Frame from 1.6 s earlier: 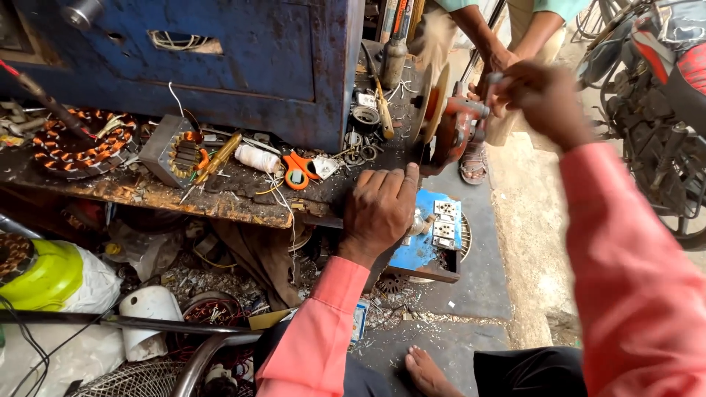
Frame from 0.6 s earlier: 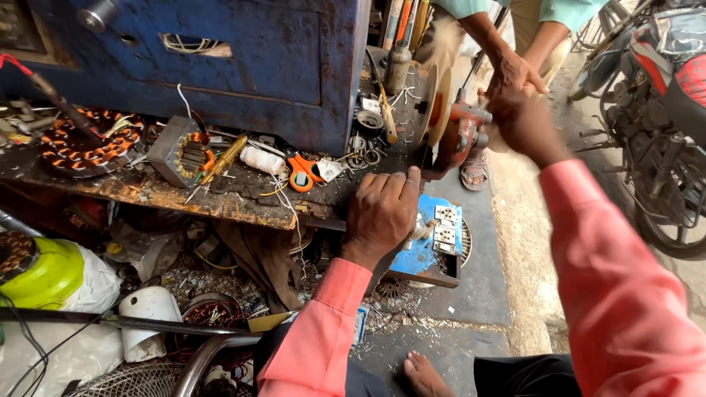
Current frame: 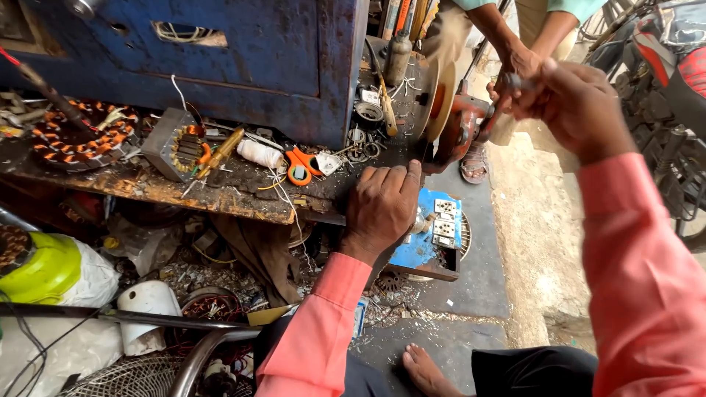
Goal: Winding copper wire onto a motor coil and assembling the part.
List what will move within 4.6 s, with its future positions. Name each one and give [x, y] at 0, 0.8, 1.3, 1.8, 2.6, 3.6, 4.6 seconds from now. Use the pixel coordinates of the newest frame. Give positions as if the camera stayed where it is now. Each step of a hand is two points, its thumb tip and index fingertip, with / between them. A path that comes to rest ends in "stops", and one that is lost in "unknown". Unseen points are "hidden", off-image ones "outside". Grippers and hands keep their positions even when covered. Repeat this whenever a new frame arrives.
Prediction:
metal crank handle of winding machine: [500, 105] [489, 130] [482, 142] [478, 157] [499, 102] [501, 104] [494, 96]
right hand: [543, 74]/[527, 95] [488, 134]/[492, 134] [480, 160]/[474, 163] [488, 178]/[480, 183] [534, 73]/[521, 89] [542, 69]/[531, 89] [522, 83]/[515, 86]

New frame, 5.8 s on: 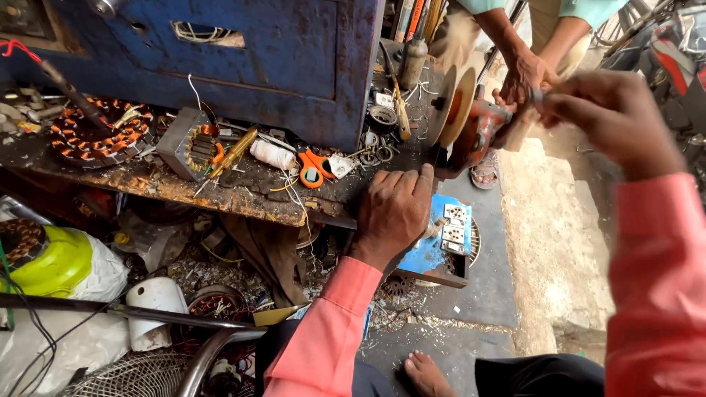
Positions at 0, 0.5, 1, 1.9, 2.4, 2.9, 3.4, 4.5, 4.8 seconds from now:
metal crank handle of winding machine: [521, 117] [511, 112] [505, 109] [487, 171] [514, 125] [479, 161] [500, 139] hidden hidden
left hand: [427, 186]/[426, 166] [426, 183]/[425, 168] [426, 188]/[426, 164] [424, 187]/[424, 165] [421, 210]/[417, 192] [424, 233]/[419, 211] [425, 243]/[421, 216] [452, 291]/[449, 256] [435, 200]/[420, 160]
right hand: [551, 112]/[544, 109] [545, 85]/[537, 100] [540, 91]/[528, 99] [498, 192]/[492, 193] [541, 109]/[536, 103] [481, 181]/[476, 180] [513, 96]/[510, 83] [446, 170]/[455, 68] [452, 160]/[454, 67]

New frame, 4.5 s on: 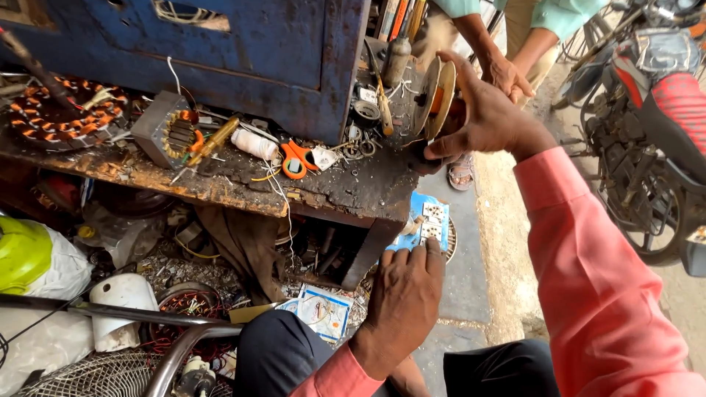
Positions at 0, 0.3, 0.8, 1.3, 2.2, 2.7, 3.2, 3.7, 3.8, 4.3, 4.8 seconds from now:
left hand: [431, 274]/[429, 239] [420, 181]/[407, 141] [407, 104]/[408, 100] [413, 137]/[420, 91] [410, 100]/[412, 101] [414, 92]/[412, 93] [417, 78]/[410, 78] [407, 97]/[412, 80] [411, 100]/[416, 88] [413, 95]/[413, 93] [412, 115]/[409, 122]
right hand: [429, 154]/[443, 53] [436, 145]/[442, 52] [433, 148]/[439, 59] [434, 148]/[436, 64] [434, 150]/[437, 70] [435, 149]/[436, 67] [435, 147]/[436, 67] [434, 146]/[433, 65] [433, 145]/[431, 70] [436, 146]/[435, 70] [437, 145]/[437, 67]

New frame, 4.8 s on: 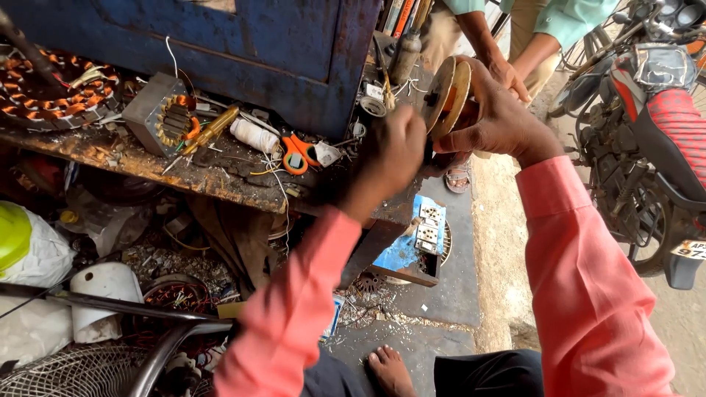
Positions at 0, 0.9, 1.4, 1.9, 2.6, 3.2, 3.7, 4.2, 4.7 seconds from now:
metal crank handle of winding machine: hidden [485, 145] [488, 134] [485, 137] [483, 134] [501, 123] [470, 166] [497, 120] [482, 132]
left hand: [418, 117]/[414, 124] [420, 184]/[419, 183] [414, 189]/[418, 172] [415, 223]/[422, 209] [398, 262]/[403, 242] [390, 264]/[387, 229] [389, 273]/[383, 236] [388, 272]/[380, 232] [393, 269]/[385, 225]
right hand: [443, 150]/[446, 69] [449, 130]/[442, 74] [504, 87]/[495, 89] [486, 133]/[478, 132] [490, 108]/[488, 104] [540, 97]/[540, 91] [472, 196]/[469, 196] [521, 107]/[521, 101] [480, 126]/[475, 116]

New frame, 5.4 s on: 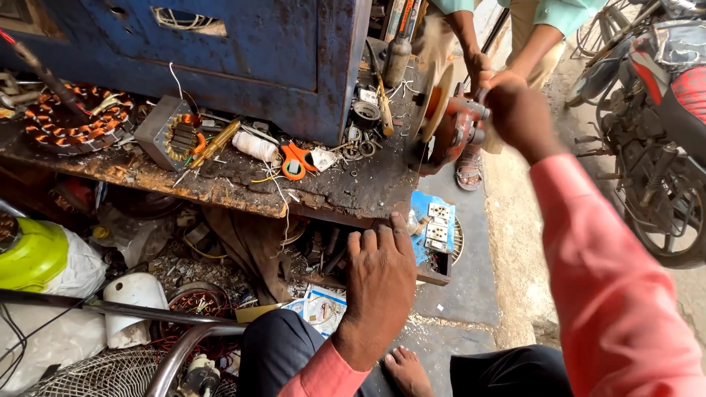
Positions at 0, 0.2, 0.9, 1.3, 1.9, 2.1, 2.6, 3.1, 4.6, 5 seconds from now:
metal crank handle of winding machine: [481, 121] [494, 124] [482, 161] [491, 149] [481, 162] [484, 139] [486, 133] [489, 130] [486, 139] [473, 164]
left hand: [400, 252]/[390, 210] [400, 247]/[389, 207] [404, 250]/[392, 206] [404, 251]/[393, 205] [408, 246]/[394, 204] [406, 246]/[394, 203] [404, 252]/[394, 208] [404, 249]/[394, 206] [408, 246]/[395, 205] [413, 243]/[397, 205]
right hand: [486, 105]/[487, 101] [530, 124]/[521, 111] [495, 185]/[489, 185] [518, 145]/[506, 147] [490, 185]/[488, 193] [492, 131]/[485, 126] [495, 124]/[492, 120] [493, 124]/[486, 116] [480, 139]/[489, 137] [483, 177]/[481, 179]

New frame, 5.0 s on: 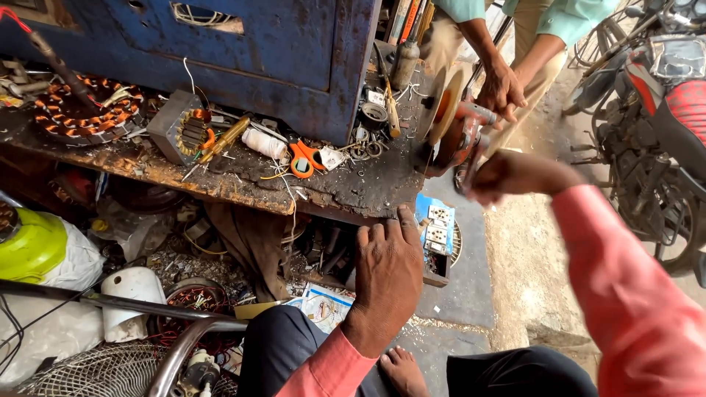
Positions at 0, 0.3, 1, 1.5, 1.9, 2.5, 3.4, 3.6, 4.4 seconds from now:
metal crank handle of winding machine: [472, 168] [501, 115] [481, 165] [489, 163] [496, 127] [495, 145] [478, 181] stops
left hand: [413, 244]/[399, 205] [409, 245]/[396, 205] [411, 242]/[397, 204] [410, 243]/[397, 204] [409, 244]/[396, 203] [410, 245]/[397, 204] [409, 255]/[399, 212] [422, 261]/[413, 219] [428, 285]/[423, 246]
right hand: [482, 180]/[480, 183] [526, 96]/[518, 109] [491, 187]/[487, 192] [506, 179]/[501, 184] [533, 105]/[521, 118] [524, 140]/[518, 151] [435, 159]/[438, 77] [432, 148]/[441, 66] [428, 151]/[443, 56]

